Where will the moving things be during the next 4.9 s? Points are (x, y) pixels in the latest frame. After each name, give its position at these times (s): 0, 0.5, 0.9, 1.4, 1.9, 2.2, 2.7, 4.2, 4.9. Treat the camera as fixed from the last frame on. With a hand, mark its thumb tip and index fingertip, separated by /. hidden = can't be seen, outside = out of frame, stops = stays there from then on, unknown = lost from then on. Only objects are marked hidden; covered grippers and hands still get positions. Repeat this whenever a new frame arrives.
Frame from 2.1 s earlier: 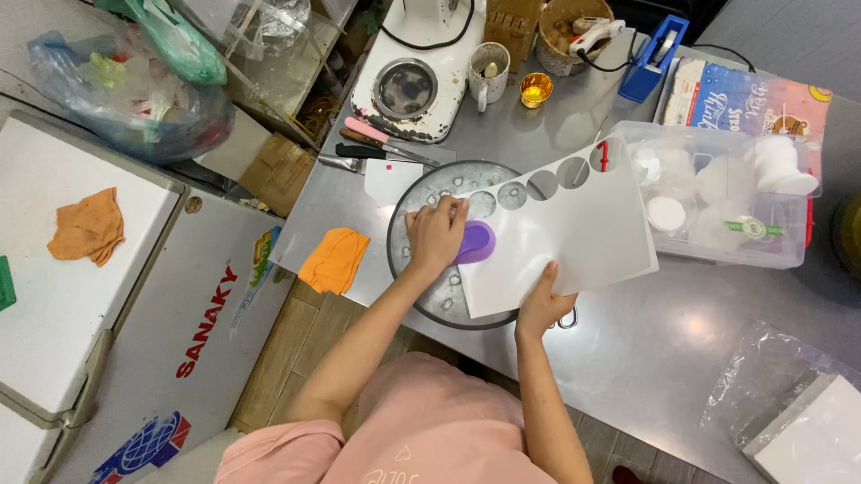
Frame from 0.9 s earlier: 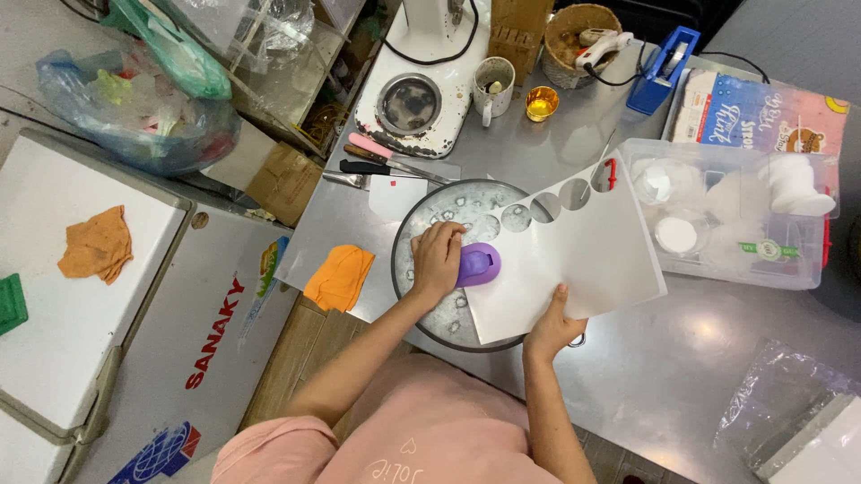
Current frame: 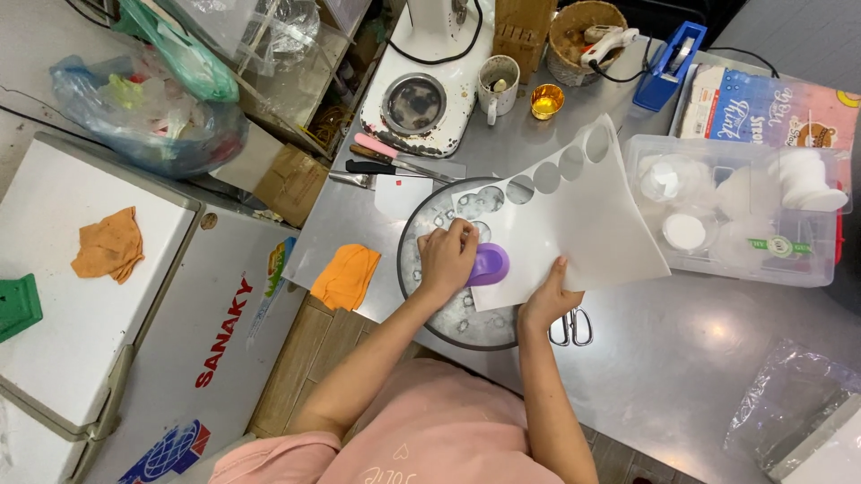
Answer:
purple circle craft punch: (487, 265) (487, 265) (485, 266) (486, 267) (488, 266) (487, 267) (488, 272) (461, 287) (512, 273)
white sheet with round holes: (565, 226) (563, 225) (561, 224) (562, 223) (549, 205) (547, 204) (546, 208) (648, 304) (670, 399)
left hand: (477, 233)/(472, 235) (475, 235)/(472, 238) (461, 233)/(461, 213) (468, 232)/(456, 200) (471, 229)/(463, 203) (466, 233)/(467, 209) (479, 233)/(458, 203) (541, 304)/(516, 306) (536, 286)/(519, 269)
right hand: (563, 259)/(563, 254) (561, 260)/(560, 255) (560, 259)/(561, 254) (565, 256)/(566, 253) (557, 234)/(552, 232) (556, 235)/(557, 231) (565, 229)/(564, 224) (753, 391)/(744, 361) (669, 458)/(661, 461)

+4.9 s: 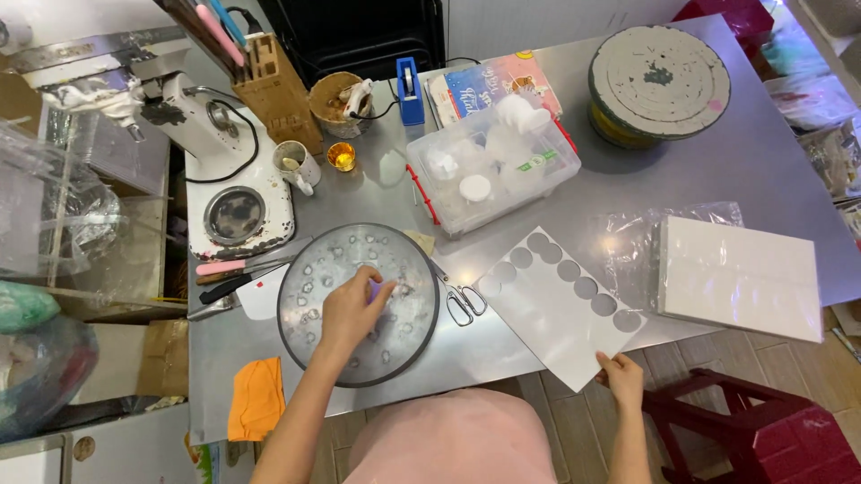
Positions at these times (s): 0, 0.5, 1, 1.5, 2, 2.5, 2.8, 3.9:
purple circle craft punch: (375, 289) (369, 298) (360, 299) (331, 304) (322, 307) (385, 293) (369, 296) (325, 342)
white sheet with round holes: (558, 307) (561, 291) (554, 291) (542, 297) stops
stack of white paper circles: hidden hidden hidden hidden (332, 298) (378, 296) (406, 296) (434, 326)
left hand: (395, 286)/(378, 283) (381, 311)/(354, 281) (354, 296)/(337, 288) (315, 292)/(307, 293) (292, 301)/(313, 299) (378, 293)/(358, 283) (354, 288)/(348, 283) (351, 346)/(320, 321)
right hand: (599, 353)/(598, 359) (596, 337)/(603, 344) (600, 334)/(635, 323) (571, 302)/(580, 289) (411, 311)/(405, 304) (427, 269)/(392, 261) (423, 269)/(395, 262) (444, 320)/(420, 276)

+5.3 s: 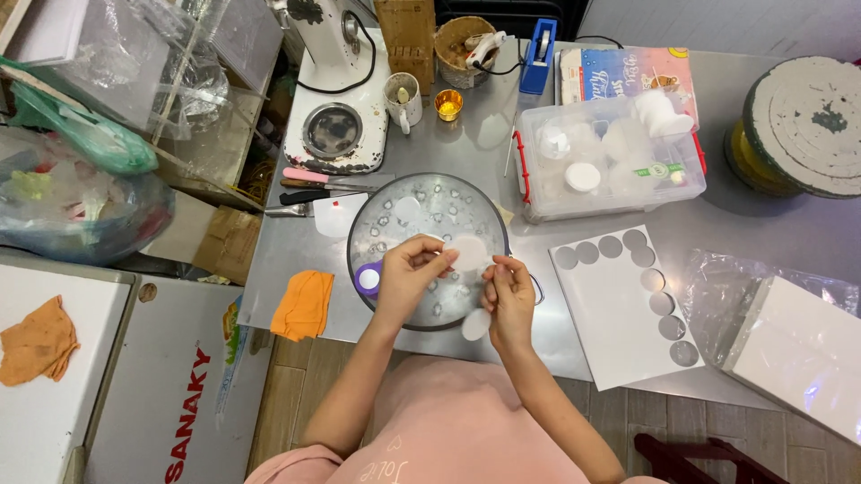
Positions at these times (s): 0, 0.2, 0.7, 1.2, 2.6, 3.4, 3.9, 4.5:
stack of white paper circles: (467, 253) (448, 244) (466, 266) (484, 278) (566, 139) hidden hidden hidden
left hand: (453, 256)/(451, 254) (437, 247)/(436, 246) (453, 268)/(448, 268) (481, 310)/(468, 283) (593, 183)/(584, 173) (620, 270)/(630, 245) (538, 301)/(540, 284) (424, 229)/(417, 217)
right hand: (500, 268)/(495, 261) (496, 251)/(488, 248) (478, 266)/(473, 264) (493, 277)/(490, 275) (646, 263)/(635, 263) (631, 270)/(619, 273) (573, 267)/(564, 270) (516, 290)/(519, 293)

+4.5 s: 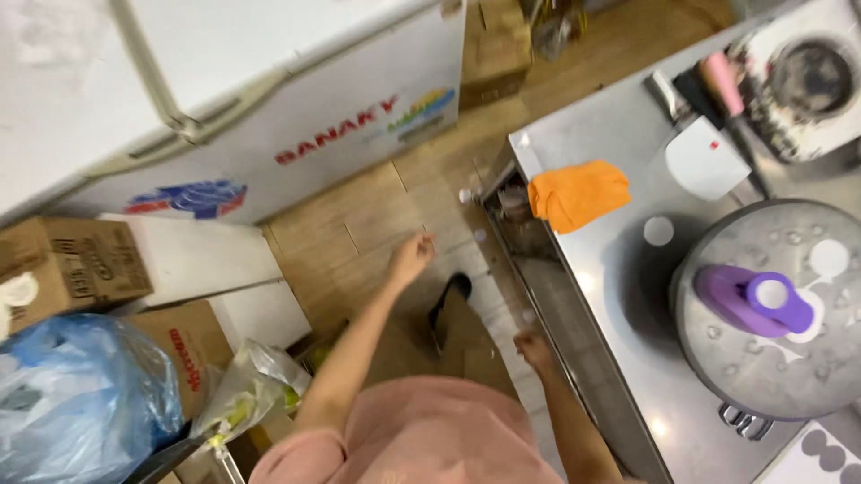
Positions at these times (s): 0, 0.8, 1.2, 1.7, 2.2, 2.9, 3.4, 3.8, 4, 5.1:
white paper circle: (465, 195) (465, 195) (441, 285) (438, 257) (423, 332) (378, 363) (454, 359) (451, 332) (426, 274) (433, 301)
white paper circle: (480, 235) (480, 235) (473, 350) (463, 344) hidden hidden hidden hidden hidden hidden
white paper circle: (829, 257) (829, 257) (829, 257) (829, 257) (829, 257) (829, 257) (413, 215) (408, 214) (450, 267) hidden
stack of white paper circles: (805, 317) (805, 317) (805, 317) (805, 317) (805, 317) (805, 317) (805, 317) (805, 317) (690, 303) (381, 263)
left hand: (434, 256)/(431, 243) (437, 298)/(434, 284) (436, 300)/(438, 283) (443, 256)/(442, 252) (429, 332)/(436, 325) (401, 348)/(408, 330) (405, 230)/(409, 203) (404, 232)/(407, 204) (427, 271)/(438, 241) (394, 254)/(393, 244)
right hand: (512, 337)/(514, 340) (488, 341)/(488, 340) (489, 349)/(490, 343) (470, 344)/(470, 340) (452, 349)/(449, 341) (412, 332)/(386, 314) (489, 345)/(466, 331) (486, 319)/(462, 303) (463, 258)/(430, 245) (463, 283)/(438, 274)

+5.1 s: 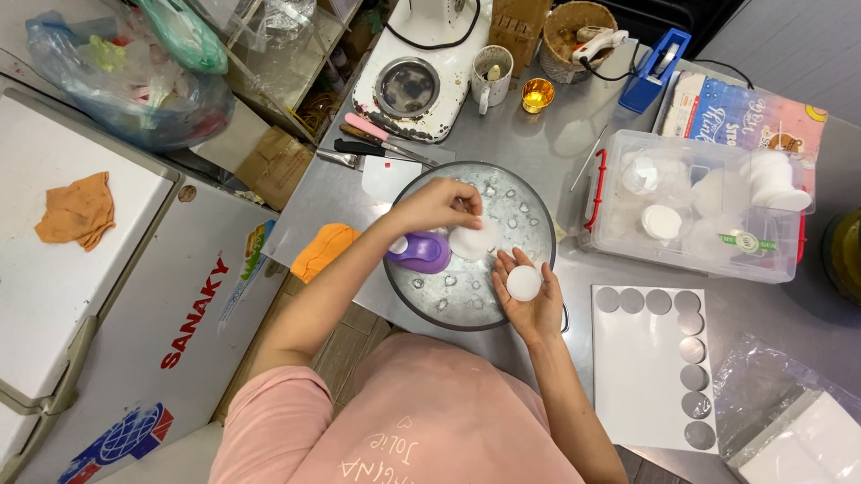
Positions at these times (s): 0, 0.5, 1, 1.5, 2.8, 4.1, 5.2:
white paper circle: (523, 282) (553, 287) (550, 294) (540, 297) (556, 291) (525, 303) (546, 294)
stack of white paper circles: (471, 239) (526, 261) (528, 257) (527, 273) (562, 265) hidden (543, 295)
left hand: (478, 229)/(476, 217) (518, 254)/(524, 237) (519, 254)/(530, 234) (524, 268)/(518, 255) (543, 294)/(569, 275) (480, 241)/(466, 233) (536, 322)/(532, 296)
right hand: (546, 263)/(516, 250) (548, 268)/(540, 262) (569, 271)/(552, 258) (553, 275)/(535, 268) (579, 274)/(568, 246) (533, 284)/(518, 272) (547, 290)/(527, 267)

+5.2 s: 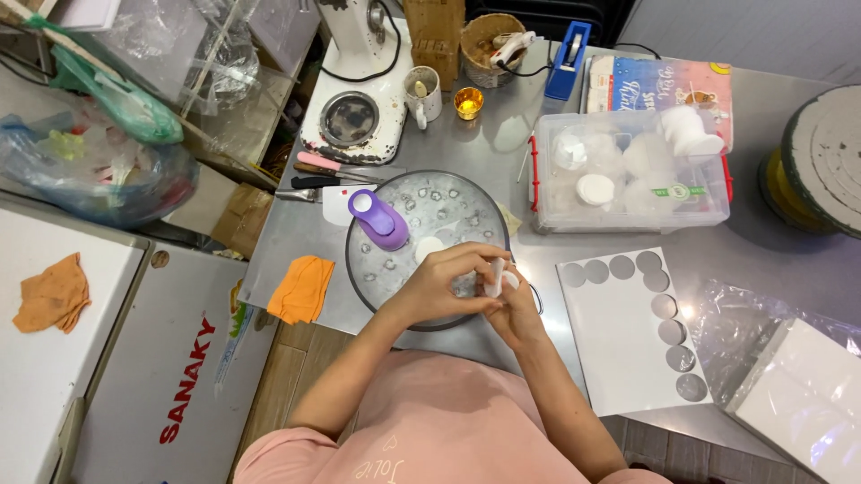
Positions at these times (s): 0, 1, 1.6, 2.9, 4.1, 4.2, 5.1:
white paper circle: (510, 281) (609, 279) (585, 285) (484, 291) (510, 288) (509, 288) (516, 290)
stack of white paper circles: (495, 277) (619, 174) (618, 172) (604, 179) stops
small stack of white paper circles: (429, 249) hidden hidden (429, 248) (469, 274) stops
left hand: (495, 304)/(487, 281) (603, 192)/(603, 177) (604, 201)/(593, 182) (437, 263)/(429, 253) (461, 289)/(459, 270) (461, 290)/(458, 270) (468, 288)/(452, 260)
right hand: (508, 276)/(489, 260) (608, 272)/(598, 263) (579, 274)/(570, 270) (488, 267)/(472, 268) (486, 291)/(486, 278) (487, 290)/(486, 279) (497, 281)/(495, 280)

